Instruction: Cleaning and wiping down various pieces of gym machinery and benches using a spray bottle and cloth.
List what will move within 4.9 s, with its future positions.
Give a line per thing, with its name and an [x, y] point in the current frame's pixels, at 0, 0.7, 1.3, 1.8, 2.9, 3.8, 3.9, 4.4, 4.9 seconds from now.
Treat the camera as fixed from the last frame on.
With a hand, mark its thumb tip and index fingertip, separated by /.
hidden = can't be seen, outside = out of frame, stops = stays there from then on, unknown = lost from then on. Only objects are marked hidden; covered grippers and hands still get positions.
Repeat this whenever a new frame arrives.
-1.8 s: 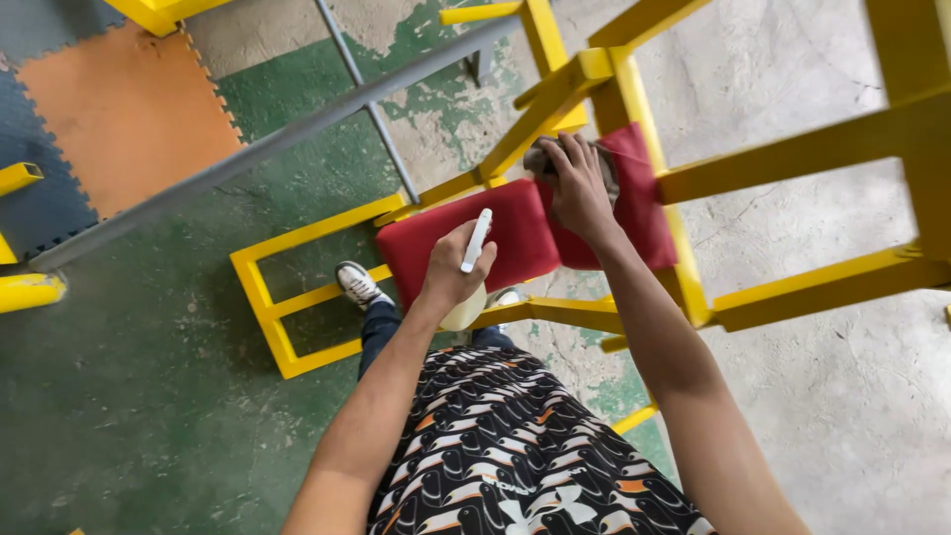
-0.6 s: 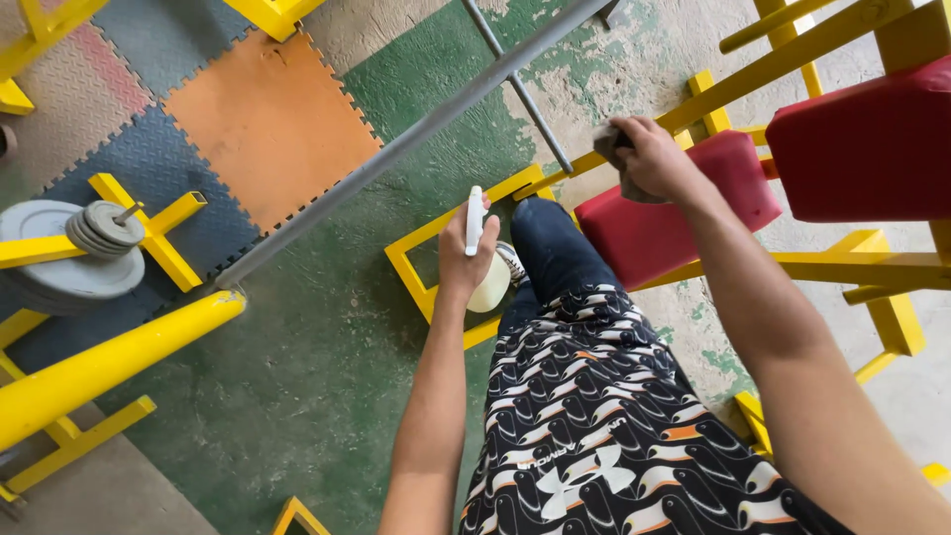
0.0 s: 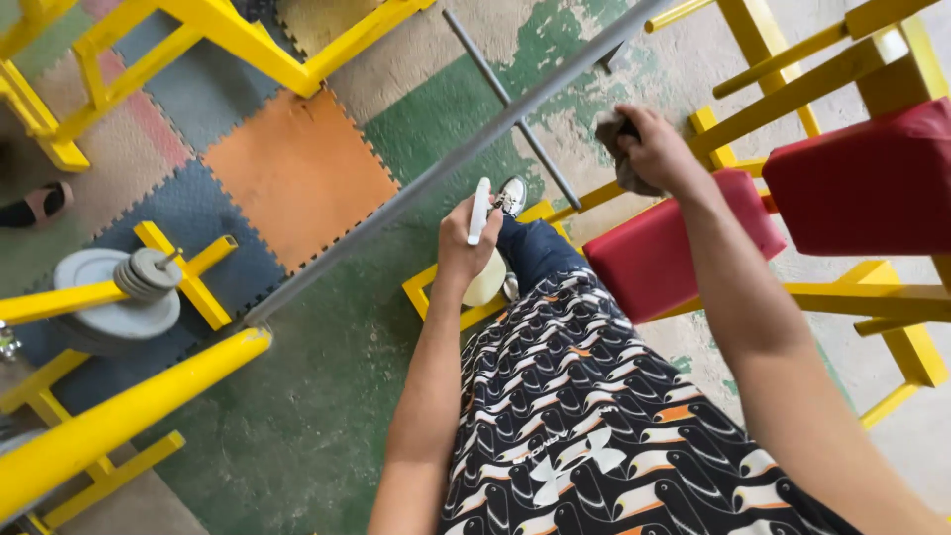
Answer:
spray bottle with white trigger head: [480, 248] [582, 59] [626, 114] [649, 146] [676, 156] [662, 133] [663, 129] [672, 124] [646, 153]
gray-brown cleaning cloth: [623, 150] [686, 151] [604, 251] [672, 245] [679, 213] [716, 194] [692, 194] [723, 187] [614, 239]
left hand: [496, 211]/[489, 194] [625, 53]/[620, 51] [657, 132]/[656, 131] [669, 166]/[671, 163] [688, 172]/[694, 172] [676, 148]/[685, 147] [676, 145]/[686, 146] [682, 141]/[692, 146] [655, 171]/[659, 168]
right hand: [622, 141]/[616, 109] [693, 144]/[711, 128] [618, 249]/[637, 252] [663, 241]/[694, 255] [668, 196]/[697, 194] [706, 169]/[722, 162] [677, 180]/[699, 174] [701, 169]/[738, 163] [600, 227]/[622, 215]

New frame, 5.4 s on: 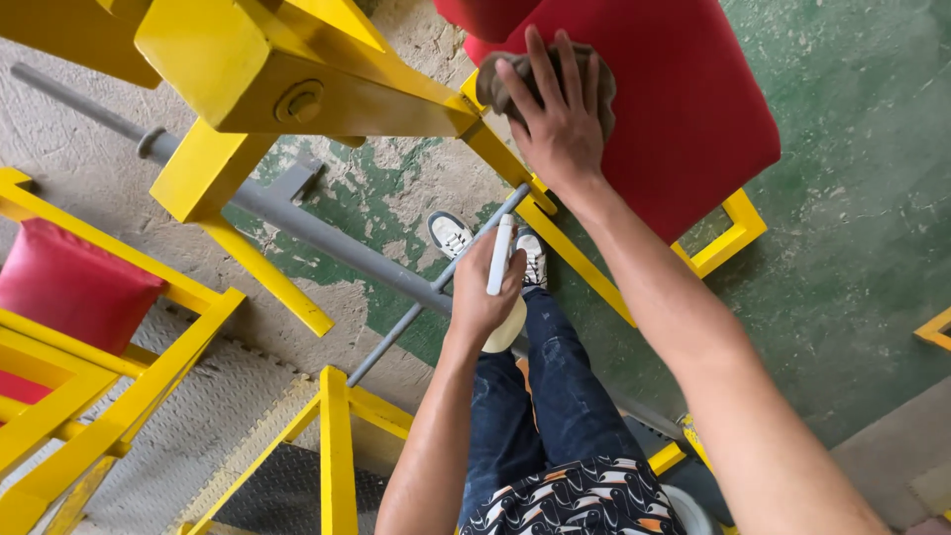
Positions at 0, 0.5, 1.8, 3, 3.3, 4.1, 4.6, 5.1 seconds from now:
spray bottle with white trigger head: [502, 290] [482, 282] [514, 264] [549, 252] [547, 250] [559, 245] [556, 281] [561, 309]
gray-brown cleaning cloth: [545, 86] [482, 125] [535, 187] [541, 204] [535, 204] [594, 130] [605, 134] [553, 229]
left hand: [521, 254]/[512, 243] [501, 246]/[493, 228] [524, 239]/[516, 224] [559, 235]/[554, 225] [556, 232]/[550, 222] [565, 231]/[557, 214] [560, 259]/[554, 251] [555, 281]/[548, 276]
right hand: [516, 126]/[501, 74] [490, 149]/[486, 106] [533, 184]/[528, 165] [541, 207]/[548, 179] [543, 199]/[545, 170] [590, 153]/[577, 127] [616, 169]/[600, 149] [566, 235]/[557, 203]

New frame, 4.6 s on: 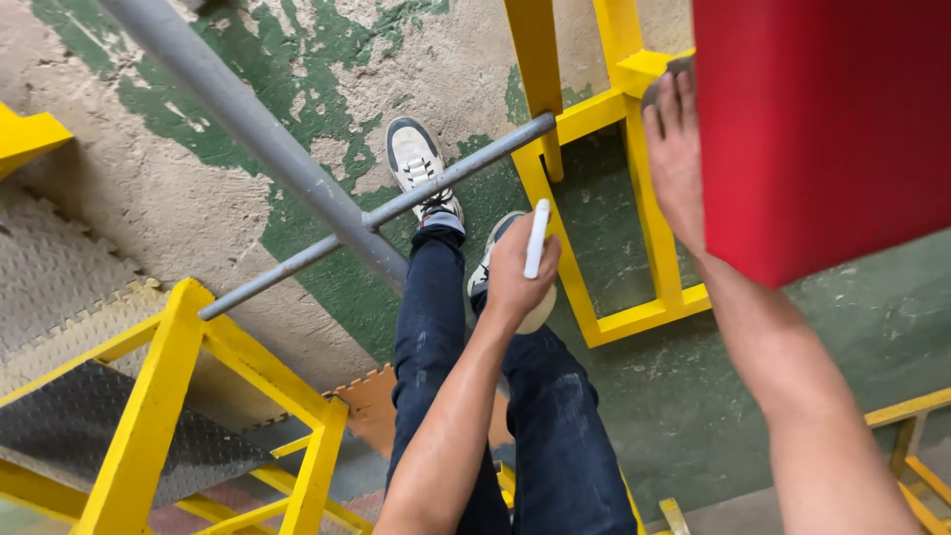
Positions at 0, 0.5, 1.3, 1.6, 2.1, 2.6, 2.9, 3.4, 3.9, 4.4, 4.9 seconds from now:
spray bottle with white trigger head: [535, 270] [532, 316] [447, 329] [383, 332] [367, 345] [365, 348] [350, 367] [305, 395] [245, 415] [220, 420] [214, 427]
gray-brown cleaning cloth: [672, 85] [555, 194] [499, 144] [423, 188] [525, 138] [467, 157] [367, 188] [354, 230] [242, 286] [294, 249] [235, 294]
left hand: [553, 239]/[548, 225] [541, 271]/[532, 259] [450, 291]/[437, 258] [382, 297]/[378, 287] [370, 311]/[367, 298] [366, 316]/[360, 295] [349, 334]/[341, 315] [302, 366]/[301, 351] [234, 386]/[231, 372] [207, 394]/[209, 383] [203, 398]/[203, 388]
right hand: [665, 142]/[655, 105] [569, 209]/[576, 156] [503, 167]/[478, 133] [414, 211]/[392, 183] [507, 157]/[484, 136] [476, 181]/[432, 160] [384, 208]/[367, 160] [361, 263]/[331, 241] [254, 306]/[228, 282] [311, 260]/[283, 238] [274, 300]/[220, 298]

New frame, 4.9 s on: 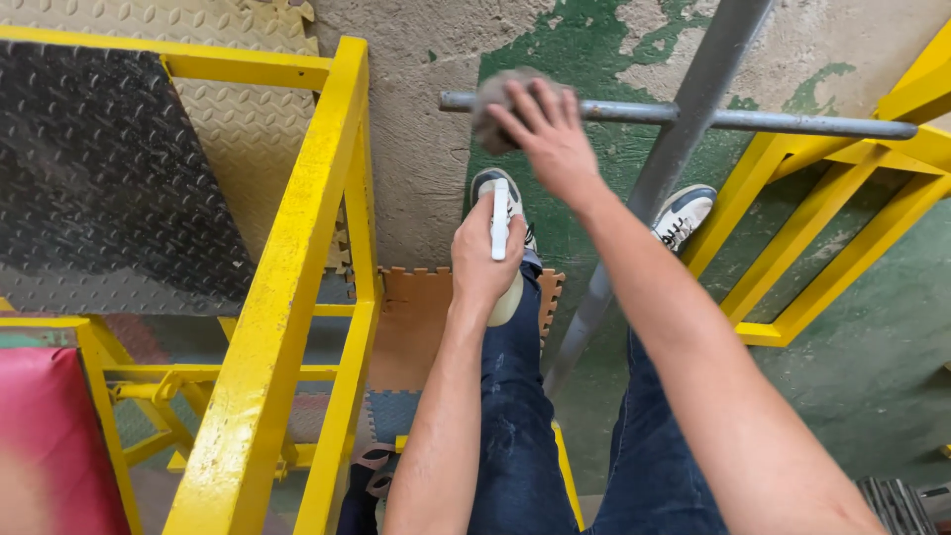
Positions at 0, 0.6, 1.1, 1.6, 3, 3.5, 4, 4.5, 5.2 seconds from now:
spray bottle with white trigger head: [501, 254] [553, 271] [657, 301] [665, 329] [606, 364] [590, 365] [594, 369] [601, 364] [617, 390]
gray-brown cleaning cloth: [513, 110] [559, 112] [643, 212] [658, 173] [612, 271] [597, 276] [618, 224] [613, 248] [605, 308]
left hand: [519, 213]/[509, 200] [572, 234]/[557, 223] [682, 271]/[672, 248] [685, 301]/[671, 282] [617, 344]/[611, 324] [603, 344]/[597, 330] [607, 350]/[601, 331] [616, 345]/[609, 328] [630, 366]/[622, 347]
right hand: [550, 144]/[496, 103] [572, 148]/[528, 113] [629, 243]/[639, 205] [656, 197]/[664, 151] [593, 288]/[600, 264] [583, 296]/[578, 280] [601, 233]/[616, 211] [618, 239]/[636, 217] [599, 331]/[595, 306]

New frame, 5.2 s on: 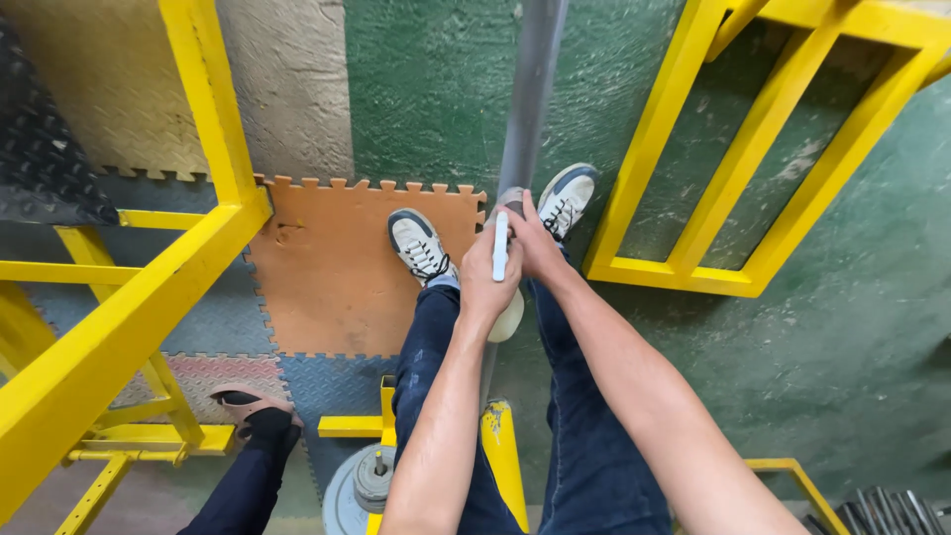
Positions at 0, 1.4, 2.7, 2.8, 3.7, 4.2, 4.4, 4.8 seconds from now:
spray bottle with white trigger head: [501, 278] outside outside outside outside outside outside hidden
gray-brown cleaning cloth: [510, 205] outside outside outside outside outside outside outside
left hand: [516, 243]/[506, 220] outside outside outside outside outside outside unknown
right hand: [504, 235]/[499, 205] outside outside outside outside outside outside outside

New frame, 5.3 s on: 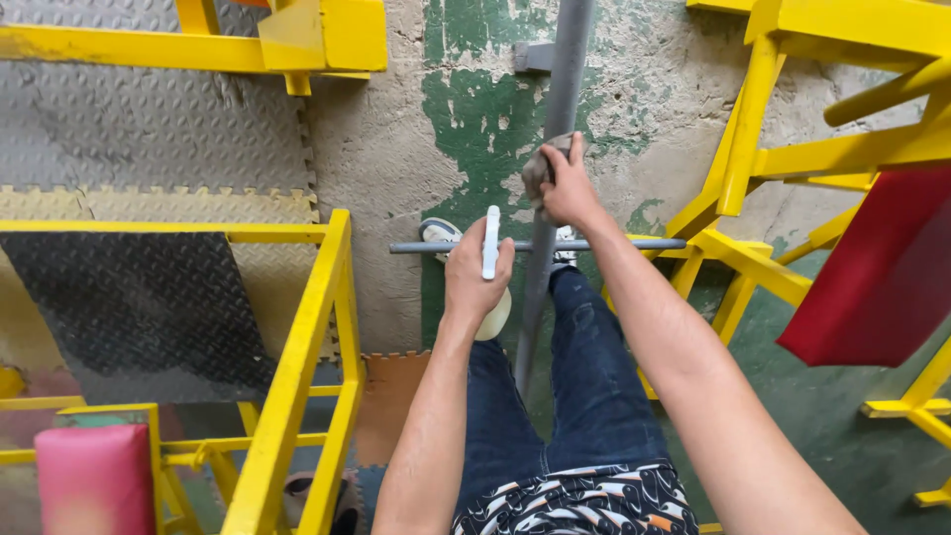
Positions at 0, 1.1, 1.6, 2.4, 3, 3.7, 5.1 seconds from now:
spray bottle with white trigger head: [490, 273] [501, 127] [555, 5] outside outside outside outside
gray-brown cleaning cloth: [544, 168] [575, 61] [570, 27] outside outside outside outside
left hand: [510, 239]/[498, 227] [525, 103]/[526, 49] outside outside outside outside outside
right hand: [550, 188]/[545, 147] [570, 63]/[619, 27] [585, 2]/[605, 3] outside outside outside outside

